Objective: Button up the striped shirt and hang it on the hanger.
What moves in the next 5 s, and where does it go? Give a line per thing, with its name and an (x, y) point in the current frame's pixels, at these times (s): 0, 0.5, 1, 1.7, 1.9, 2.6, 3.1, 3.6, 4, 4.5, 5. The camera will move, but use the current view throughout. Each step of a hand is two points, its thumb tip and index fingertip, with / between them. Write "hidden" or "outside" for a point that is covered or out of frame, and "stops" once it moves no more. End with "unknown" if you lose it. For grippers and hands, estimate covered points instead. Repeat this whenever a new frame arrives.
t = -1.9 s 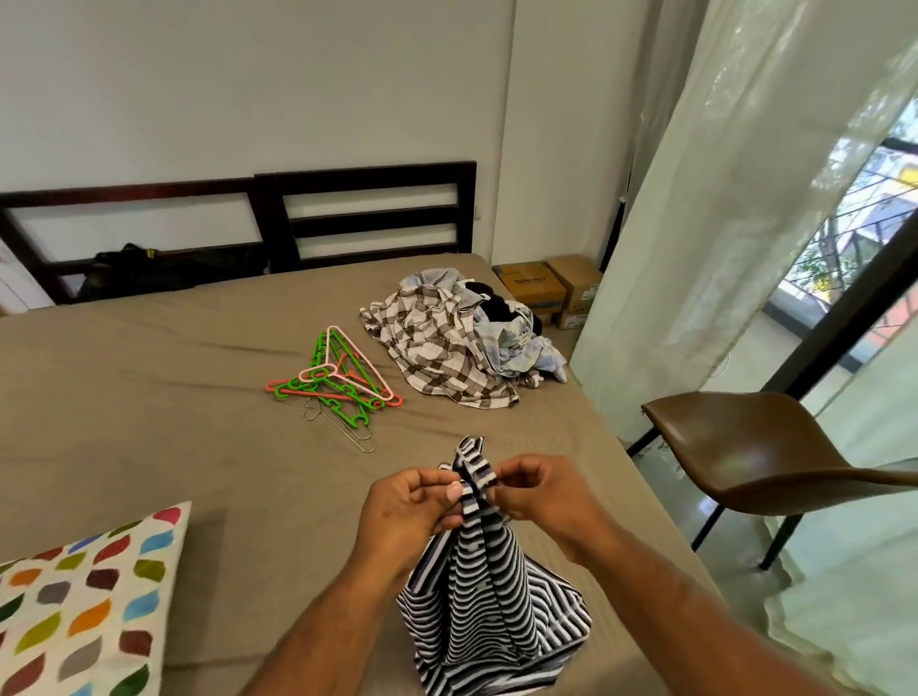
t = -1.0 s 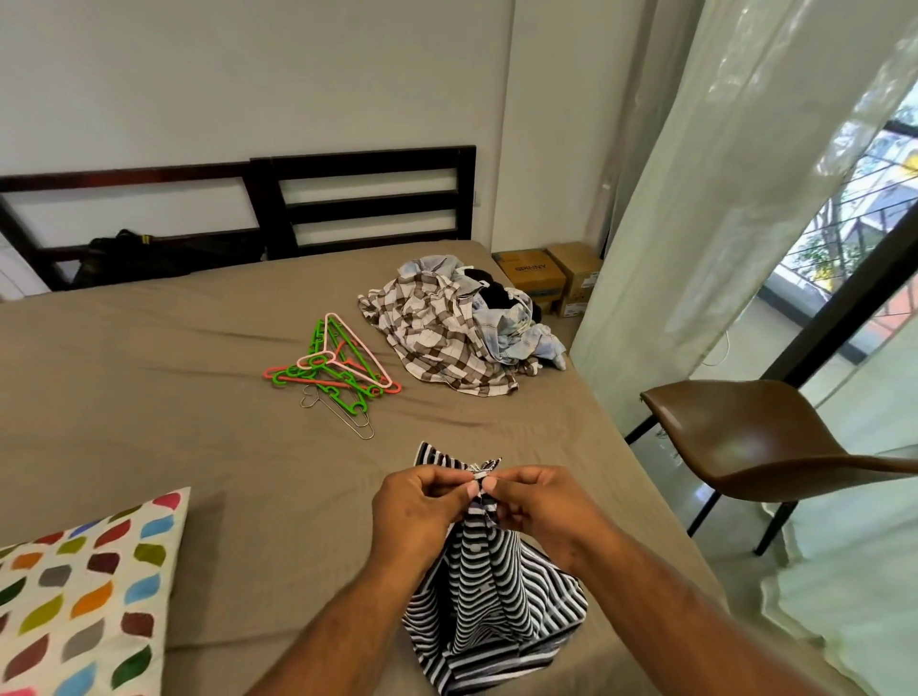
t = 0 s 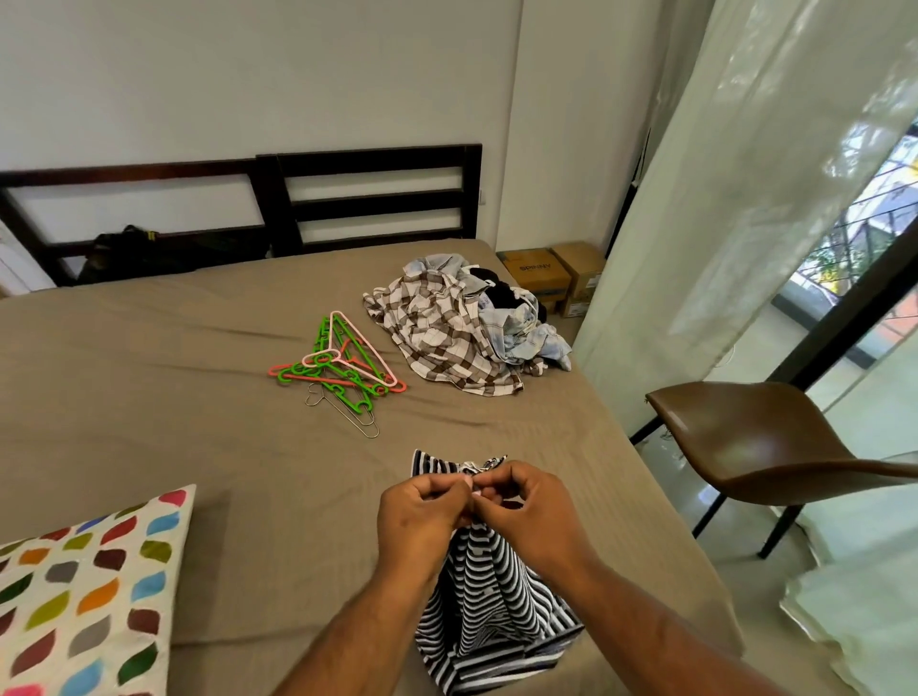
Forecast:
black and white striped shirt: (491, 600) (492, 605) (503, 596) (521, 552) (532, 558) (463, 378) (483, 393) (495, 403) (412, 410) (371, 463) (309, 536)
left hand: (470, 485)/(472, 482) (472, 494)/(474, 481) (477, 490)/(469, 481) (460, 507)/(455, 519) (482, 504)/(456, 484) (456, 170)/(478, 174) (337, 258)/(376, 289) (361, 324)/(385, 323) (276, 292)/(279, 290) (198, 434)/(212, 389) (189, 440)/(196, 375)
right hand: (472, 499)/(476, 486) (483, 488)/(480, 492) (504, 471)/(506, 488) (544, 416)/(535, 406) (559, 410)/(552, 401) (552, 358)/(552, 291) (579, 202)/(555, 193) (610, 207)/(569, 192) (602, 252)/(570, 237) (483, 288)/(468, 289) (525, 362)/(500, 372)

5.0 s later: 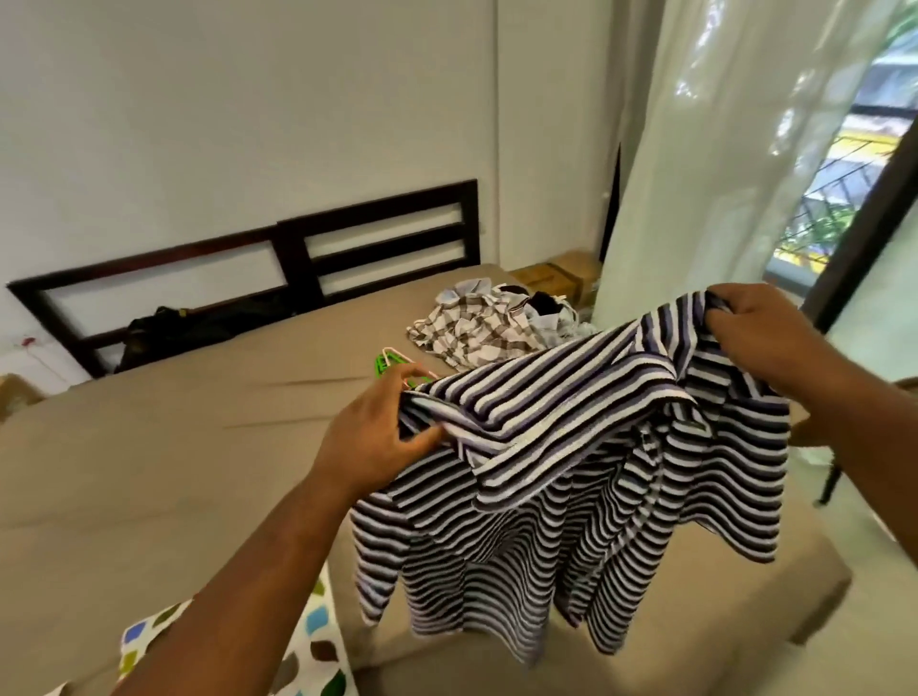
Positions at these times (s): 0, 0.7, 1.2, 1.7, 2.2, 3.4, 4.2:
black and white striped shirt: (567, 481) (653, 325) (620, 425) (599, 488) (568, 487) (539, 510) (539, 512)
left hand: (441, 427)/(428, 376) (554, 299)/(564, 295) unknown
right hand: (709, 308)/(686, 321) (799, 304)/(780, 298) unknown

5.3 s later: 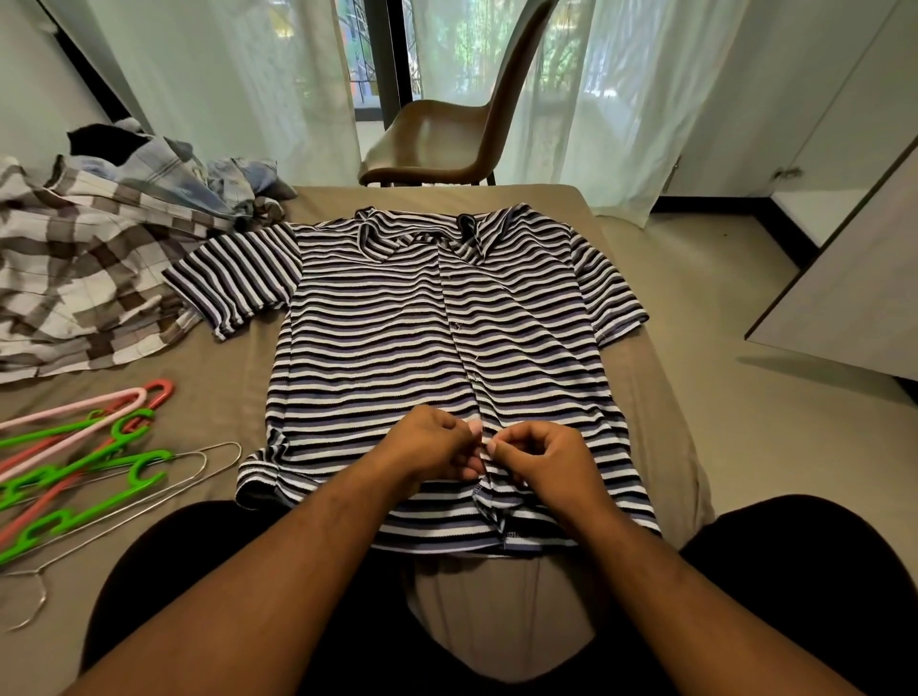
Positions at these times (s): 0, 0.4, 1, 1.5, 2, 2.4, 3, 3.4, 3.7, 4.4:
left hand: (482, 426)/(485, 449) (482, 442)/(481, 449) (471, 453)/(472, 453) (475, 481)/(475, 488) (477, 399)/(474, 394) (474, 396)/(471, 397) (463, 394)/(462, 394) (468, 378)/(467, 392) (469, 391)/(466, 396) (472, 392)/(469, 395)
right hand: (489, 447)/(493, 447) (491, 442)/(490, 445) (494, 439)/(495, 442) (478, 407)/(485, 402) (496, 401)/(496, 398) (488, 391)/(495, 393) (482, 389)/(475, 391) (466, 398)/(474, 396) (467, 403)/(475, 400) (479, 394)/(480, 397)

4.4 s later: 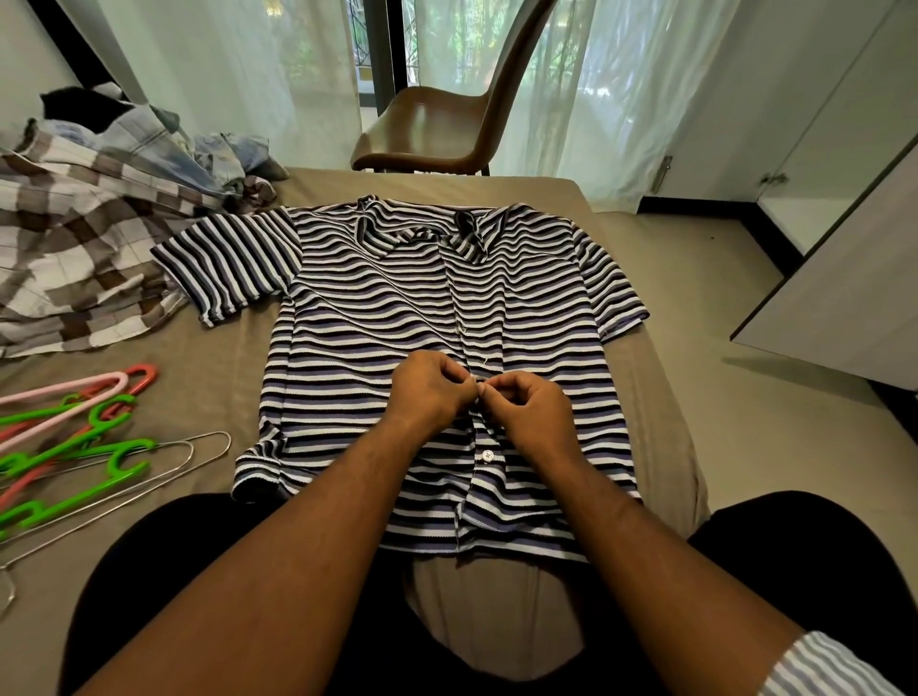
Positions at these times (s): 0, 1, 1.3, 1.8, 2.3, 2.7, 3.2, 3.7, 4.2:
black and white striped shirt: (452, 350) (450, 370) (453, 368) (460, 370) (460, 378) (459, 380) stops
left hand: (476, 385)/(473, 388) (485, 438)/(485, 432) (475, 373)/(462, 392) (479, 373)/(466, 369) (472, 362)/(468, 365) (468, 357)/(469, 358) (476, 359)/(474, 361) (467, 360)/(467, 360) (471, 344)/(462, 351)
right hand: (483, 387)/(483, 390) (455, 364)/(476, 357) (490, 368)/(492, 366) (491, 368)/(495, 360) (488, 365)/(489, 363) (483, 373)/(491, 367) (485, 356)/(490, 350) (488, 361)/(482, 352) (466, 354)/(473, 345)

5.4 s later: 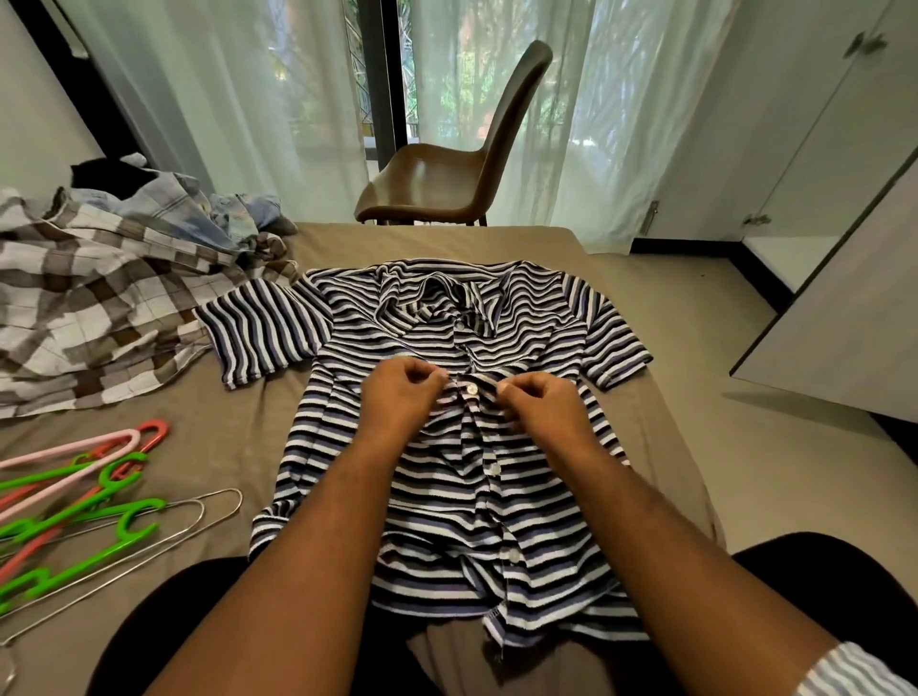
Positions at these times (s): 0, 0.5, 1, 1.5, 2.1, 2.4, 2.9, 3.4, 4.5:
black and white striped shirt: (462, 428) (455, 443) outside (449, 217) (465, 398) (462, 400) (469, 432) (472, 427) (424, 390)
left hand: (442, 372)/(439, 379) (329, 482)/(305, 499) outside (195, 277)/(209, 291) (351, 411)/(315, 376) (314, 421)/(284, 404) (283, 508)/(265, 512) (402, 345)/(372, 315) (326, 302)/(331, 289)
right hand: (502, 389)/(498, 392) (589, 491)/(587, 476) outside (627, 256)/(617, 257) (568, 391)/(594, 355) (605, 391)/(611, 374) (658, 481)/(642, 477) (518, 355)/(524, 320) (411, 341)/(393, 300)

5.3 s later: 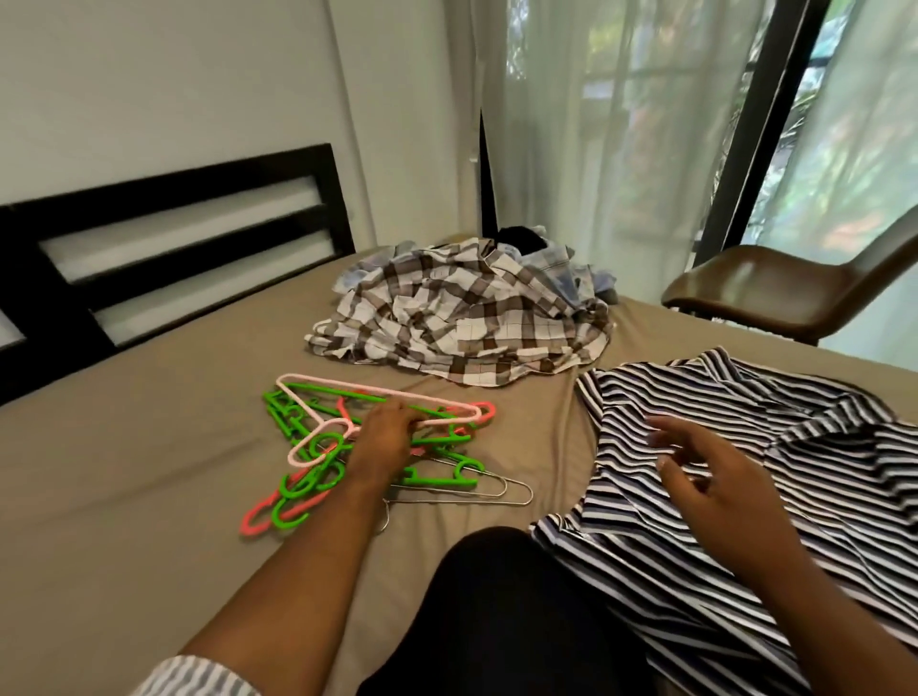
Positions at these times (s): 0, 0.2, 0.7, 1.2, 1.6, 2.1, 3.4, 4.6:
black and white striped shirt: (732, 502) (732, 502) (732, 502) (732, 502) (732, 502) (732, 502) (815, 531) (773, 535)
light pink plastic hanger: (359, 409) (391, 371) (610, 350) (785, 392) (759, 401) (825, 425) outside (717, 362)
left hand: (423, 444)/(424, 424) (429, 402)/(440, 391) (705, 415)/(696, 404) (810, 456)/(794, 426) (744, 447)/(771, 445) (754, 431)/(792, 420) (726, 372)/(710, 377) (636, 300)/(656, 300)
right hand: (661, 466)/(647, 423) (675, 477)/(660, 441) (719, 463)/(779, 397) (854, 503)/(794, 507) (799, 500)/(769, 496) outside outside (822, 403)/(859, 407)

